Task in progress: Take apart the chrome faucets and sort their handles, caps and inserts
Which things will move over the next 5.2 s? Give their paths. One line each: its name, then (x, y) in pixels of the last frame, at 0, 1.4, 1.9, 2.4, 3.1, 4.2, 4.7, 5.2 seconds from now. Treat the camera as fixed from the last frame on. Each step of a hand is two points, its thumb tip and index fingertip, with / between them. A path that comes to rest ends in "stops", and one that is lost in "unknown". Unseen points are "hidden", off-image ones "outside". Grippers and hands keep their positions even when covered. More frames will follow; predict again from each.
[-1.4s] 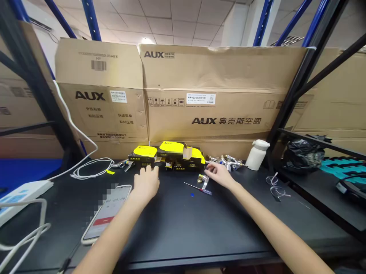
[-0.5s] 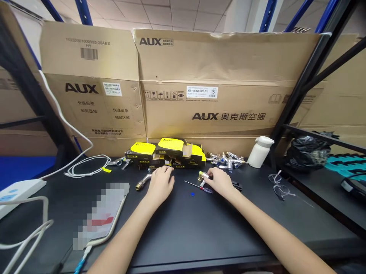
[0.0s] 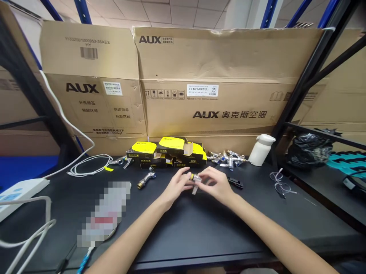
chrome faucet lever handle: (196, 181) (174, 177) (175, 177) (176, 176) (180, 178) stops
yellow and black valve insert: (192, 177) hidden hidden hidden hidden (173, 175) stops
left hand: (191, 174)/(192, 169) (174, 170)/(174, 172) (175, 170)/(176, 172) (176, 168)/(175, 171) (182, 169)/(180, 174) stops
right hand: (199, 183)/(197, 177) (200, 187)/(198, 186) (199, 188)/(197, 190) (198, 187)/(198, 190) (197, 192)/(196, 197) (197, 187)/(192, 189) (199, 186)/(195, 188) (199, 186)/(197, 189)

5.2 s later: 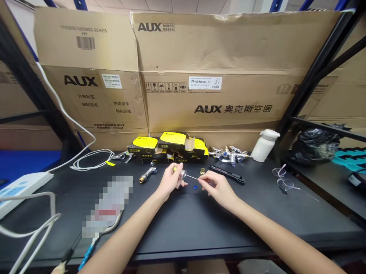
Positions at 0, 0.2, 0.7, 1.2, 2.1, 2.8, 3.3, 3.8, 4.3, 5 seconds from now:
chrome faucet lever handle: (183, 175) (183, 175) (183, 174) (176, 171) (176, 169) (177, 169) (181, 170) (192, 172) (214, 155) hidden
yellow and black valve insert: (176, 170) (176, 170) (175, 170) hidden hidden hidden hidden (186, 170) (177, 167) (169, 163)
small screwdriver: (201, 180) (201, 180) (201, 177) (204, 180) hidden hidden (207, 185) stops
tiny screw: hidden hidden hidden (187, 188) hidden hidden (210, 179) stops
left hand: (184, 164)/(182, 171) (184, 164)/(183, 171) (184, 164)/(183, 170) (174, 163)/(174, 165) (174, 164)/(174, 163) (175, 165)/(175, 164) (178, 165)/(178, 164) (187, 168)/(190, 165) (177, 162)/(180, 167) (168, 160)/(169, 160)
right hand: (201, 181)/(198, 184) (201, 181)/(198, 182) (203, 179)/(200, 182) (208, 181)/(204, 182) (187, 188)/(185, 188) (191, 188)/(190, 191) (215, 180)/(210, 181) (195, 177)/(193, 170) (214, 157)/(213, 152) (203, 171)/(204, 171)

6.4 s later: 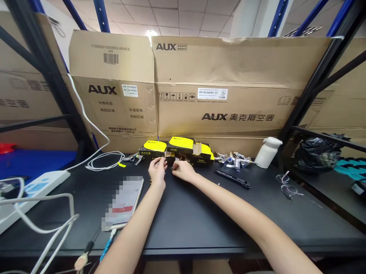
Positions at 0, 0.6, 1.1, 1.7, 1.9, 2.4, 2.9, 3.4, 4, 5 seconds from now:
chrome faucet lever handle: hidden (210, 166) (215, 171) (220, 178) stops
yellow and black valve insert: hidden (194, 169) (206, 173) stops
chrome faucet body: hidden hidden hidden hidden hidden hidden (233, 159) (228, 159) (229, 150) (180, 179)
chrome handle with valve insert: hidden hidden hidden hidden hidden hidden hidden (228, 159) (228, 158) (191, 171)
small blue cap: hidden hidden hidden hidden hidden hidden hidden (230, 160) hidden (192, 177)
smartphone with cable: (123, 202) (123, 202) (123, 202) (123, 202) (123, 202) (124, 196) (122, 193) stops
left hand: (165, 158)/(161, 158) (198, 172)/(193, 166) (207, 177)/(207, 170) (159, 175)/(161, 170) (158, 175)/(156, 168) (133, 196)/(122, 177) (175, 169)/(174, 162) (165, 163)/(166, 161) (159, 173)/(159, 169) (188, 170)/(187, 176)
right hand: (174, 173)/(173, 171) (208, 165)/(210, 167) (212, 176)/(215, 175) (212, 175)/(217, 176) (212, 175)/(217, 175) (212, 175)/(217, 175) (237, 155)/(236, 153) (227, 161)/(226, 156) (232, 150)/(233, 149) (203, 171)/(204, 178)

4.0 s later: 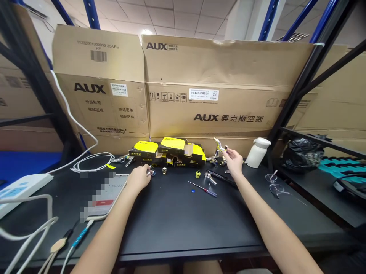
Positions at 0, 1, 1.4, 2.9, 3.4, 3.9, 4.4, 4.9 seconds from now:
chrome faucet body: (221, 151) (170, 181) (167, 180) (165, 180) (167, 181) stops
chrome handle with valve insert: (219, 158) (181, 173) (177, 172) (174, 169) (177, 172) (177, 171) (179, 172) (181, 175)
small blue cap: hidden (182, 178) (177, 176) (176, 174) (178, 177) (178, 177) (180, 177) (183, 180)
black utility knife: (222, 179) (222, 179) (222, 179) (203, 183) (195, 187) (196, 188) (198, 189) (204, 191)
left hand: (149, 175)/(150, 171) (178, 171)/(177, 178) (175, 171)/(173, 177) (174, 171)/(172, 176) (176, 173)/(174, 177) (176, 173)/(176, 177) (177, 171)/(175, 178) (179, 172)/(176, 179)
right hand: (223, 151)/(224, 150) (193, 172)/(195, 179) (202, 188)/(201, 191) (195, 179)/(191, 167) (186, 186)/(181, 177) (186, 186)/(182, 177) (186, 185)/(183, 176) (191, 187)/(185, 178)

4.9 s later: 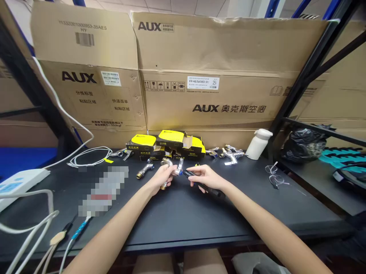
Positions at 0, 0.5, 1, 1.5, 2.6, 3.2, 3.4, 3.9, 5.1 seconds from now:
chrome faucet lever handle: (209, 170) (209, 170) (209, 170) (206, 165) (205, 165) (203, 164) hidden hidden (194, 162)
yellow and black valve insert: (197, 165) (197, 165) (197, 165) (197, 165) (197, 165) (197, 167) (195, 167) (194, 168) (172, 165)
chrome faucet body: (168, 174) (164, 170) (163, 168) (163, 169) (163, 168) (162, 168) (162, 168) (162, 168) (153, 163)
chrome handle with valve insert: (180, 168) (174, 162) (171, 159) (170, 159) (169, 158) (169, 158) (169, 159) (169, 158) (158, 152)
black utility knife: (203, 183) (223, 168) (227, 172) hidden hidden (231, 178) stops
left hand: (178, 165)/(175, 172) (172, 161)/(171, 167) (168, 158)/(169, 164) (167, 158)/(167, 164) (167, 158)/(167, 164) (167, 158)/(167, 163) (167, 158)/(168, 163) (167, 158)/(168, 163) (155, 153)/(157, 157)
right hand: (190, 179)/(184, 171) (210, 159)/(207, 155) (218, 165)/(215, 164) (204, 166)/(202, 165) (210, 165)/(208, 164) (201, 166)/(199, 163) (196, 166)/(194, 164) (194, 170)/(192, 169) (197, 165)/(193, 164)

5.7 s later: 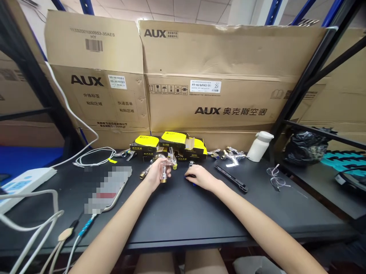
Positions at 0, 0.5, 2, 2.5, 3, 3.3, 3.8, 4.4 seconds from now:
chrome faucet body: (164, 167) (164, 167) (175, 172) (174, 171) (168, 164) (172, 165) (179, 168) (178, 179)
chrome handle with valve insert: (173, 160) (173, 161) (187, 172) (184, 176) (185, 183) stops
left hand: (168, 159)/(169, 162) (168, 160)/(169, 163) (183, 166)/(183, 172) (182, 166)/(183, 167) (174, 159)/(175, 156) (176, 159)/(177, 153) (183, 173)/(182, 164) (185, 168)/(186, 168)
right hand: (187, 178)/(183, 179) (190, 180)/(188, 183) (191, 166)/(193, 158) (187, 168)/(186, 166) (184, 184)/(183, 182) (184, 183)/(184, 178) (189, 165)/(184, 170) (187, 173)/(185, 167)

